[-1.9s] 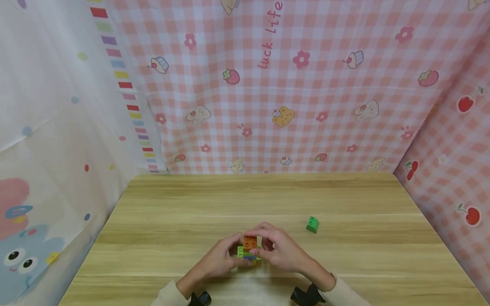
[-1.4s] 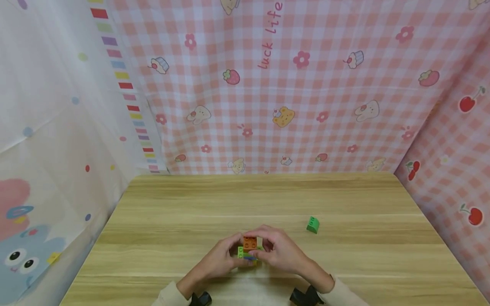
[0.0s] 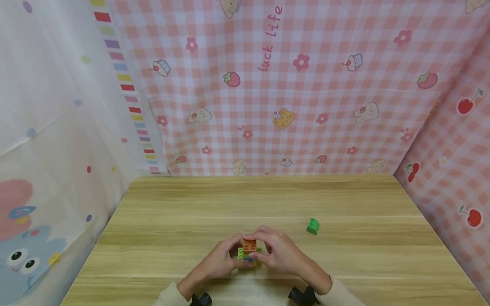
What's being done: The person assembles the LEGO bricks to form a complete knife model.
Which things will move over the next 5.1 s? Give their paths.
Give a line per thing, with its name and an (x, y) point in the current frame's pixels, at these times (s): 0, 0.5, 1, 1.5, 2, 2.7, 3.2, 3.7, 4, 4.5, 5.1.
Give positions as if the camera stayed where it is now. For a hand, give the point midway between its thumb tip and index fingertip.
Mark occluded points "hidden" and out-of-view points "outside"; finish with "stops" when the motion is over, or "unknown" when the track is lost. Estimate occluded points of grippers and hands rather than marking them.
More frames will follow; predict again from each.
green curved LEGO brick: (313, 226) (313, 226) (313, 226) (313, 226) (313, 226) (313, 226) (314, 224) (314, 223) (314, 223) (309, 223) (297, 220)
right hand: (245, 242) (245, 243) (245, 242) (245, 243) (264, 229) (305, 210) (306, 218) (307, 221) (307, 221) (303, 220) (290, 217)

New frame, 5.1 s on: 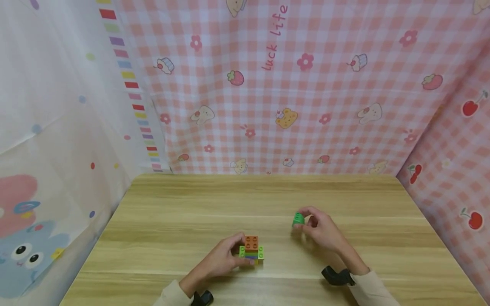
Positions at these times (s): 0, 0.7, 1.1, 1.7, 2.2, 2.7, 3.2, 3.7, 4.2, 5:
green curved LEGO brick: (299, 220) (278, 219) (270, 223) (256, 231) (252, 235) stops
right hand: (292, 217) (273, 218) (265, 221) (252, 229) (246, 234) stops

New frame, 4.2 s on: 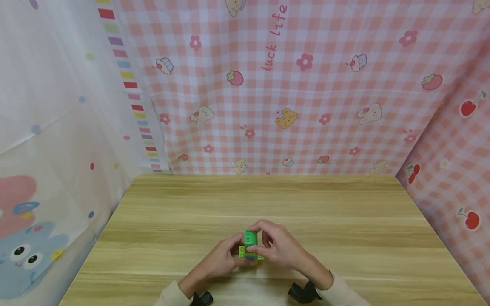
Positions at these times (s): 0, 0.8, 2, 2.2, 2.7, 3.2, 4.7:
multicolored LEGO brick stack: (251, 257) (251, 257) (251, 257) (251, 256) (251, 256) (255, 248) (266, 219)
orange square LEGO brick: hidden hidden hidden hidden hidden (256, 237) (266, 202)
green curved LEGO brick: (250, 238) (251, 239) (251, 239) (251, 238) (251, 238) (256, 224) (265, 193)
left hand: (252, 251) (253, 250) (253, 250) (254, 250) (253, 250) (256, 242) (263, 210)
right hand: (246, 237) (245, 237) (246, 238) (246, 238) (246, 235) (254, 225) (266, 203)

